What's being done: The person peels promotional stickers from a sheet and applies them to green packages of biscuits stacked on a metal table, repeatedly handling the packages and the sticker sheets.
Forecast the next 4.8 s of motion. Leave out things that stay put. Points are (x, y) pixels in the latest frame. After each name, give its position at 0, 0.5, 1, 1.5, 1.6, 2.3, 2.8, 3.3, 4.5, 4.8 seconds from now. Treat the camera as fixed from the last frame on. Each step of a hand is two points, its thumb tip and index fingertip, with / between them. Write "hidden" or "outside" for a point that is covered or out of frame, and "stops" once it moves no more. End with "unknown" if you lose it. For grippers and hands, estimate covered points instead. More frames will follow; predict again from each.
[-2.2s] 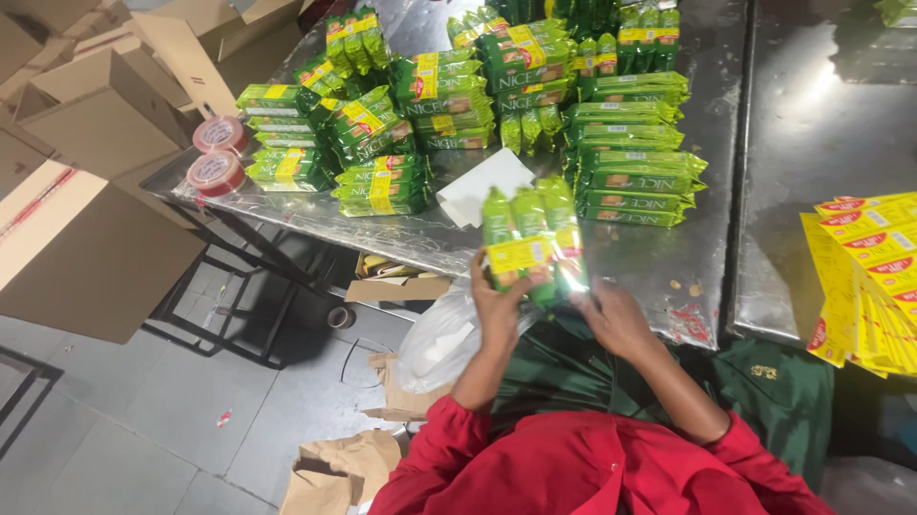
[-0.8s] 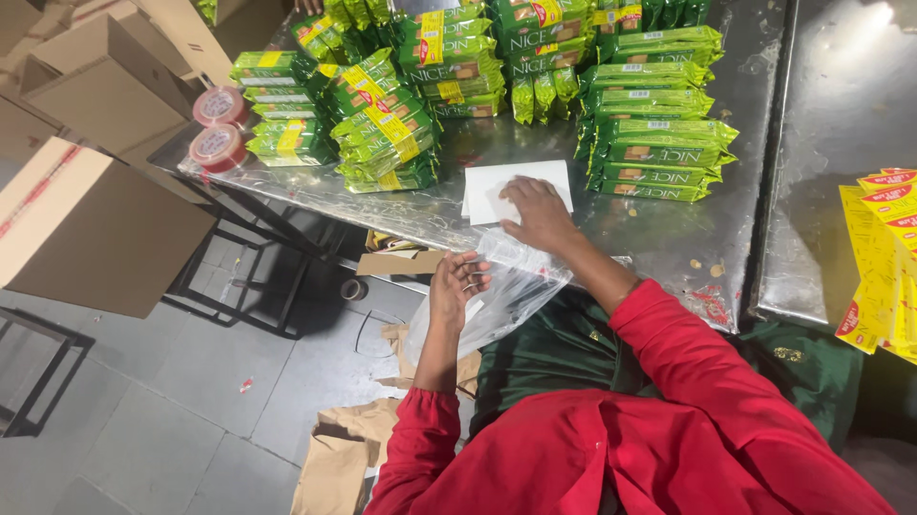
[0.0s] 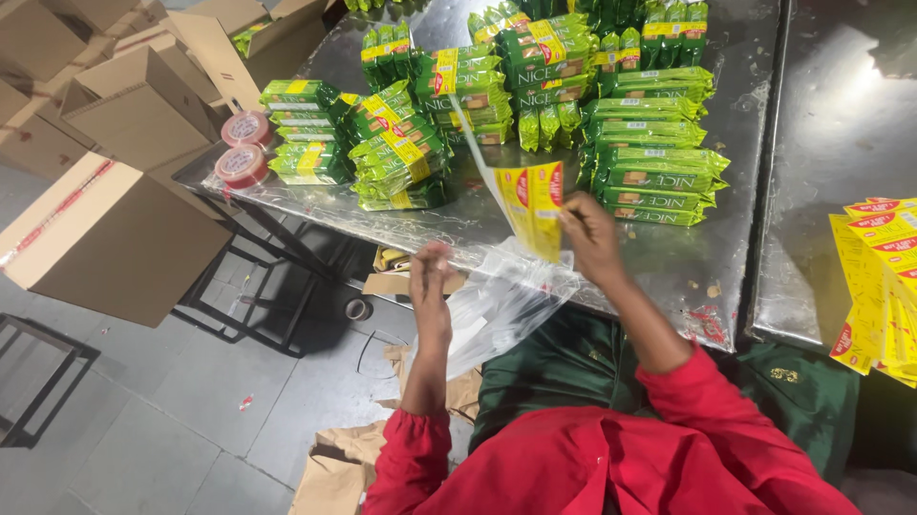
white backing sheet with stickers: (519, 197) (617, 295) (591, 316) (589, 331) (585, 330) (499, 221) (489, 231) stops
yellow promotional sticker: hidden (654, 273) (594, 265) (609, 271) (607, 268) (842, 163) (598, 209) (584, 241) (677, 290) (692, 314)
bundle of green biscuit packs: (659, 160) (659, 160) (659, 160) (659, 160) (659, 160) (659, 160) (659, 160) (659, 160) (651, 237) (651, 250)
yellow promotional sticker: hidden (626, 300) hidden hidden hidden (498, 173) (485, 192) stops
left hand: (441, 263)/(441, 247) (553, 282)/(558, 263) (574, 293)/(572, 271) (582, 301)/(582, 274) (581, 296)/(579, 270) (470, 212)/(451, 195) (551, 203)/(562, 208) (568, 211)/(567, 212) (623, 271)/(615, 236) (631, 296)/(636, 263)
right hand: (561, 214)/(560, 219) (643, 246)/(640, 246) (583, 279)/(591, 261) (602, 291)/(604, 266) (598, 281)/(605, 265) (901, 210)/(884, 175) (635, 264)/(629, 252) (663, 266)/(658, 250) (705, 262)/(698, 257) (693, 282)/(691, 291)

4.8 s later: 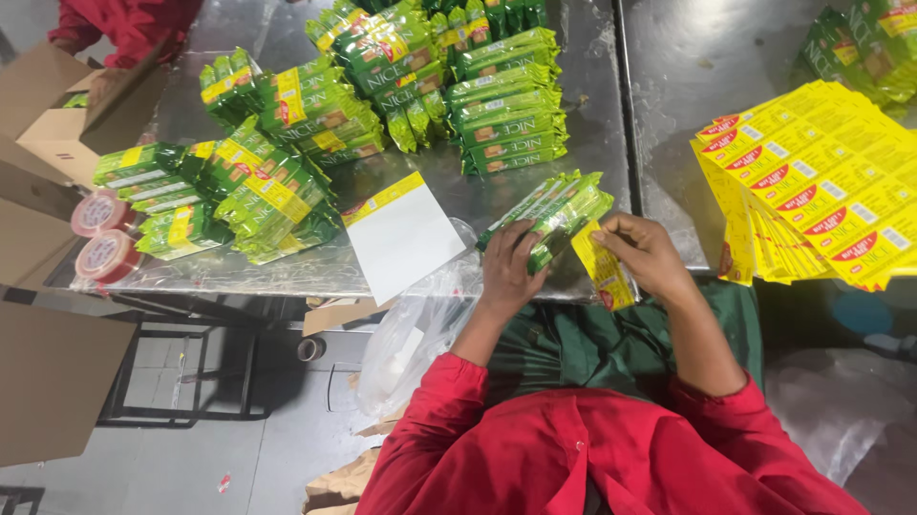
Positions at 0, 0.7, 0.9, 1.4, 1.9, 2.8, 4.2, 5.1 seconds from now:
white backing sheet with stickers: (403, 237) (403, 237) (403, 237) (403, 237) (403, 237) (403, 237) (395, 240) (517, 276)
yellow promotional sticker: (603, 266) (595, 271) (593, 270) (552, 237) (533, 220) (473, 255) (203, 183) (203, 183)
bundle of green biscuit packs: (549, 217) (549, 220) (549, 219) (538, 202) (537, 207) (467, 246) (213, 181) (213, 181)
yellow promotional sticker: (383, 199) (383, 199) (383, 199) (383, 199) (383, 199) (383, 199) (389, 205) (505, 210)
left hand: (547, 263)/(538, 233) (549, 266)/(557, 236) (551, 266)/(556, 232) (511, 233)/(516, 175) (527, 244)/(493, 186) (477, 280)/(445, 253) (431, 251)/(430, 230) (461, 273)/(464, 254)
right hand: (596, 236)/(598, 244) (578, 227)/(577, 237) (574, 224)/(575, 232) (563, 236)/(571, 216) (563, 221)/(578, 211) (517, 267)/(524, 243) (536, 259)/(540, 244) (555, 259)/(555, 232)

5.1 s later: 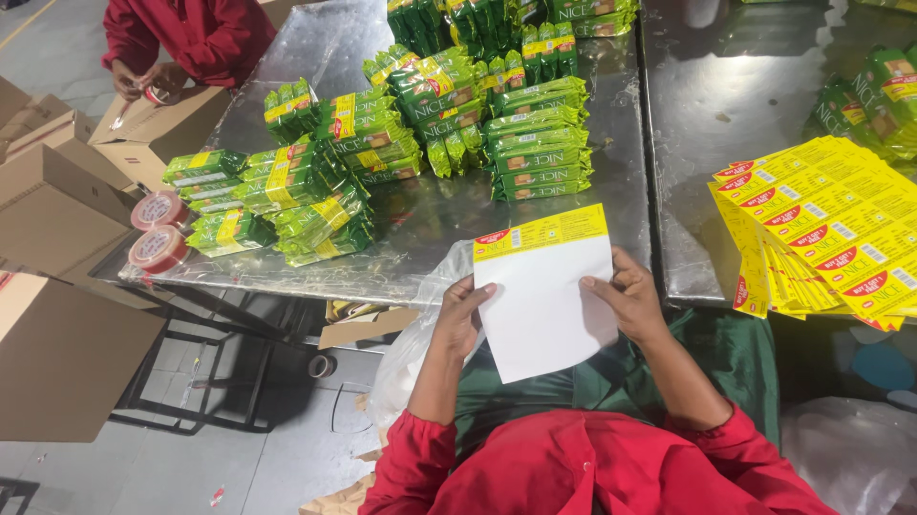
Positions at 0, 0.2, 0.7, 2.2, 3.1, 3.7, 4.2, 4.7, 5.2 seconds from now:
white backing sheet with stickers: (546, 293) (527, 286) (532, 328) (530, 336) (423, 270) stops
yellow promotional sticker: (540, 232) (527, 229) (514, 287) (549, 259) (519, 234) (537, 260) (619, 247) (623, 286) (617, 310)
bundle of green biscuit packs: (540, 146) (540, 146) (540, 146) (540, 146) (540, 146) (540, 146) (539, 157) (569, 225) (594, 242)
left hand: (494, 286)/(498, 270) (496, 285)/(495, 268) (512, 321)/(509, 295) (506, 314)/(509, 292) (479, 237)/(486, 240) (527, 234)/(526, 235) (517, 190)/(514, 139) (545, 267)/(530, 223) (570, 292)/(574, 259)
right hand: (583, 281)/(585, 258) (589, 267)/(615, 219) (515, 304)/(523, 283) (570, 249)/(566, 243) (577, 259)/(563, 255) (560, 255)/(563, 235) (636, 214)/(641, 211) (610, 240)/(612, 245) (603, 262)/(609, 269)

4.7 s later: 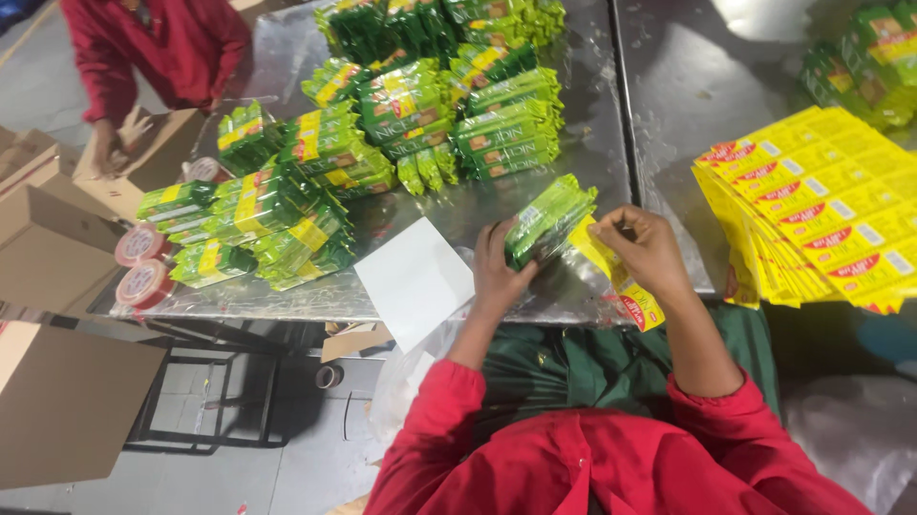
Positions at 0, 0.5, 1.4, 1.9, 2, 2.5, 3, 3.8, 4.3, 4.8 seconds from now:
bundle of green biscuit packs: (301, 237) (301, 237) (301, 237) (301, 237) (301, 237) (301, 237) (301, 237) (301, 237) (291, 232) (281, 192)
yellow promotional sticker: (248, 202) (248, 202) (248, 202) (248, 202) (248, 202) (248, 202) (248, 202) (248, 202) (248, 202) (218, 165)
bundle of green biscuit packs: (259, 200) (259, 200) (259, 200) (259, 200) (259, 200) (259, 200) (259, 200) (259, 200) (259, 200) (227, 164)
yellow promotional sticker: (616, 275) (610, 300) (600, 293) (556, 239) (556, 237) (542, 241) (507, 260) (256, 107) (298, 63) (298, 63)
bundle of green biscuit packs: (550, 222) (576, 238) (562, 244) (546, 225) (545, 223) (541, 232) (500, 247) (261, 110) (294, 61) (294, 61)
left hand: (534, 262)/(512, 220) (561, 287)/(560, 255) (553, 291)/(564, 252) (533, 258)/(521, 192) (530, 247)/(520, 191) (544, 272)/(507, 232) (511, 290)/(473, 263) (336, 140)/(260, 120) (325, 264)/(264, 229) (312, 225)/(257, 195)
right hand: (597, 230)/(599, 234) (592, 253)/(599, 259) (583, 254)/(609, 233) (572, 252)/(580, 236) (576, 251)/(584, 237) (589, 242)/(610, 218) (529, 291)/(548, 236) (540, 276)/(542, 270) (532, 281)/(538, 270) (530, 275)/(535, 263)

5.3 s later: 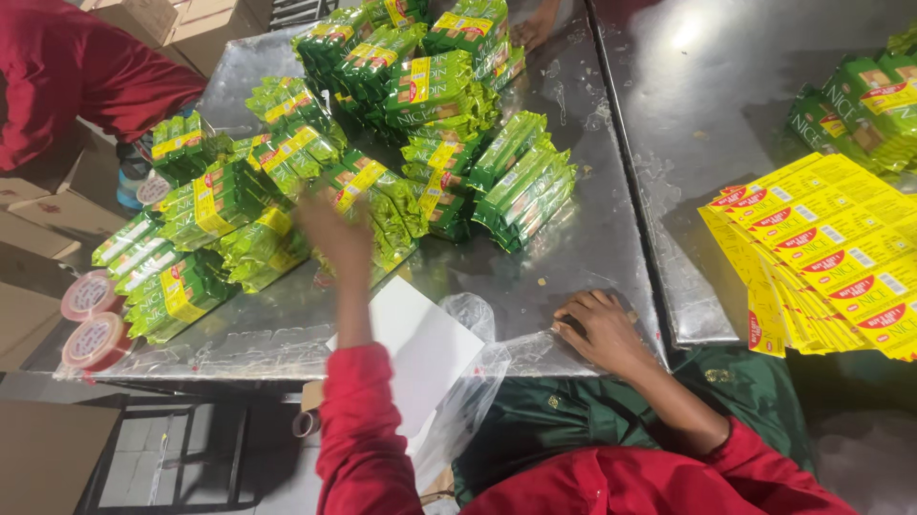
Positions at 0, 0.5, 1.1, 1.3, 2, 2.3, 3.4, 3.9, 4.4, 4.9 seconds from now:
white backing sheet with stickers: (423, 346) (423, 346) (423, 346) (423, 346) (423, 346) (423, 346) (396, 365) (439, 373) (436, 381) (440, 412)
stack of green biscuit packs: (527, 199) (544, 191) (539, 264) (534, 273) (563, 323) stops
bunch of green biscuit packs: (507, 150) (507, 150) (507, 150) (507, 150) (510, 189) (523, 228) (551, 227) stops
left hand: (362, 199)/(325, 184) (531, 212)/(511, 166) (507, 280)/(479, 221) (492, 278)/(456, 233) (496, 206)/(489, 170) (514, 241)/(508, 208) (390, 422)/(399, 424) (460, 395)/(438, 357) (454, 392)/(452, 374) (433, 376)/(434, 365)
right hand: (557, 329)/(562, 315) (559, 326)/(563, 317) (562, 324)/(563, 313) (563, 324)/(566, 313) (571, 323)/(571, 314) (567, 331)/(564, 307) (447, 354)/(437, 341) (507, 368)/(491, 354) (483, 430)/(483, 422) (492, 442)/(476, 423)

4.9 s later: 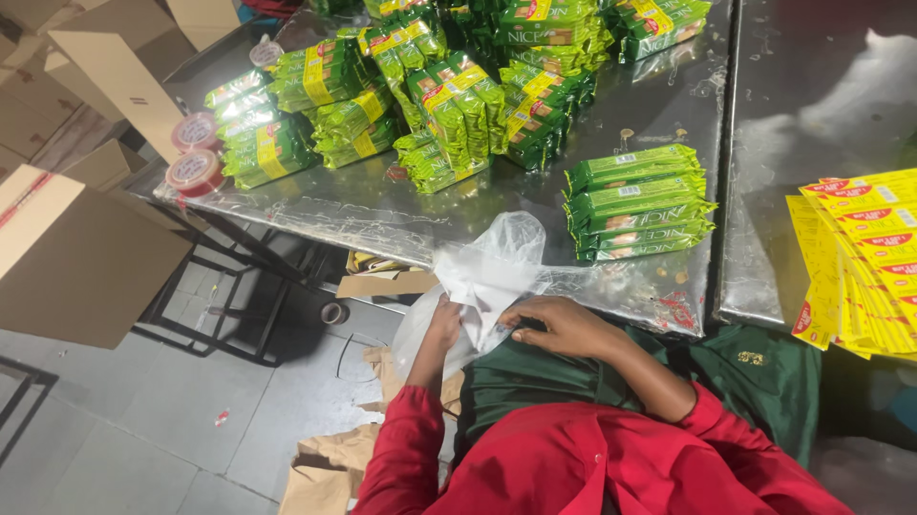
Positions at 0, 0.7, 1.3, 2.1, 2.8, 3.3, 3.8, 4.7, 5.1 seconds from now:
full yellow sticker sheet: (874, 229) (874, 229) outside (575, 257) (622, 268) (599, 348) (583, 406) (470, 255) (470, 241)
yellow promotional sticker: hidden hidden hidden (661, 273) (666, 280) (591, 326) (623, 369) (808, 255) (643, 276)
left hand: (463, 289)/(467, 281) (461, 349)/(455, 348) (482, 318)/(472, 317) (558, 291)/(557, 268) (551, 301)/(505, 250) (588, 363)/(591, 345) (581, 382)/(596, 364) (502, 204)/(479, 174) (611, 284)/(605, 267)
right hand: (514, 340)/(503, 322) (714, 272)/(722, 243) (909, 270)/(911, 276) (597, 334)/(603, 311) (697, 295)/(690, 274) (598, 365)/(605, 333) (614, 376)/(611, 355) (823, 270)/(835, 273) (644, 290)/(660, 265)

